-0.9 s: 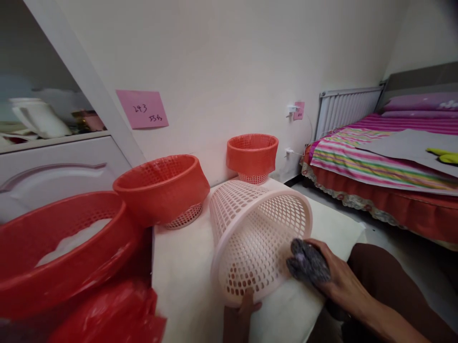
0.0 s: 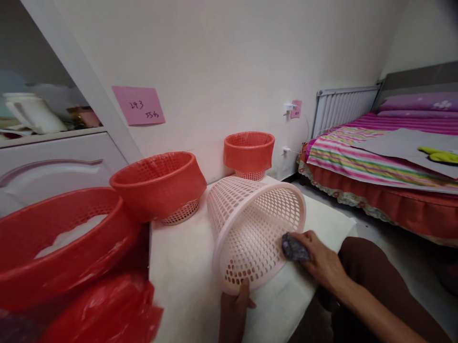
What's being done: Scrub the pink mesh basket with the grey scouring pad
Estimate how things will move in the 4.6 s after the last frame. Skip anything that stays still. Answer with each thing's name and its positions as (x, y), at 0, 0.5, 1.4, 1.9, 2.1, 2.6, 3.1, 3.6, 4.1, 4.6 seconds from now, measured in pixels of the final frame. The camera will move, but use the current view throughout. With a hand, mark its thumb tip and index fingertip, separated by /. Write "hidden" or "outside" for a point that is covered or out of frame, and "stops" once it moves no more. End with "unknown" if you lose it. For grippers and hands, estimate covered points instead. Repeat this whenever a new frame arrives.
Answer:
grey scouring pad: (295, 249) (266, 285) (264, 287) (296, 249) (271, 279) (301, 240) (264, 275) (297, 238) (286, 259) (275, 275)
left hand: (247, 277)/(240, 269) (248, 279)/(238, 270) (253, 286)/(252, 291) (254, 284)/(253, 287) (254, 287)/(257, 293) (248, 284)/(251, 287) (245, 287)/(249, 294) (253, 285)/(256, 290) (247, 287)/(251, 297) (257, 291)/(262, 302)
right hand: (306, 258)/(290, 235) (278, 297)/(259, 269) (274, 297)/(258, 270) (306, 258)/(294, 235) (278, 293)/(264, 266) (308, 251)/(301, 231) (276, 290)/(262, 261) (306, 249)/(296, 229) (293, 267)/(282, 246) (283, 286)/(269, 260)

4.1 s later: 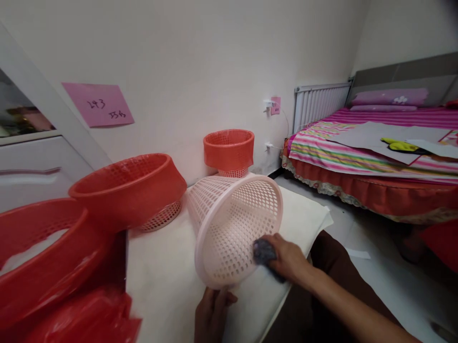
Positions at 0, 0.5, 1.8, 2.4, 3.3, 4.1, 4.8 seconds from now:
grey scouring pad: (265, 253) (254, 270) (282, 232) (260, 271) (261, 285) (265, 252) (282, 226)
left hand: (226, 287)/(230, 296) (237, 289)/(243, 298) (227, 288)/(230, 299) (238, 291)/(245, 302) (240, 292)/(244, 300) (241, 294)/(246, 305) (235, 290)/(238, 302)
right hand: (272, 261)/(261, 241) (262, 280)/(249, 257) (286, 241)/(282, 224) (272, 294)/(256, 254) (270, 307)/(265, 279) (270, 263)/(265, 246) (283, 236)/(279, 222)

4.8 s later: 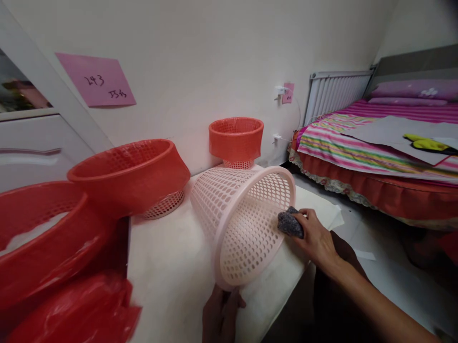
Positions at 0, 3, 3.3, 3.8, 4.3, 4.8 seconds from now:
grey scouring pad: (290, 224) (258, 267) (293, 227) (264, 266) (278, 247) (283, 242)
right hand: (291, 234)/(287, 220) (266, 283)/(258, 261) (293, 238)/(290, 223) (270, 280)/(263, 260) (280, 260)/(275, 242) (286, 252)/(281, 236)

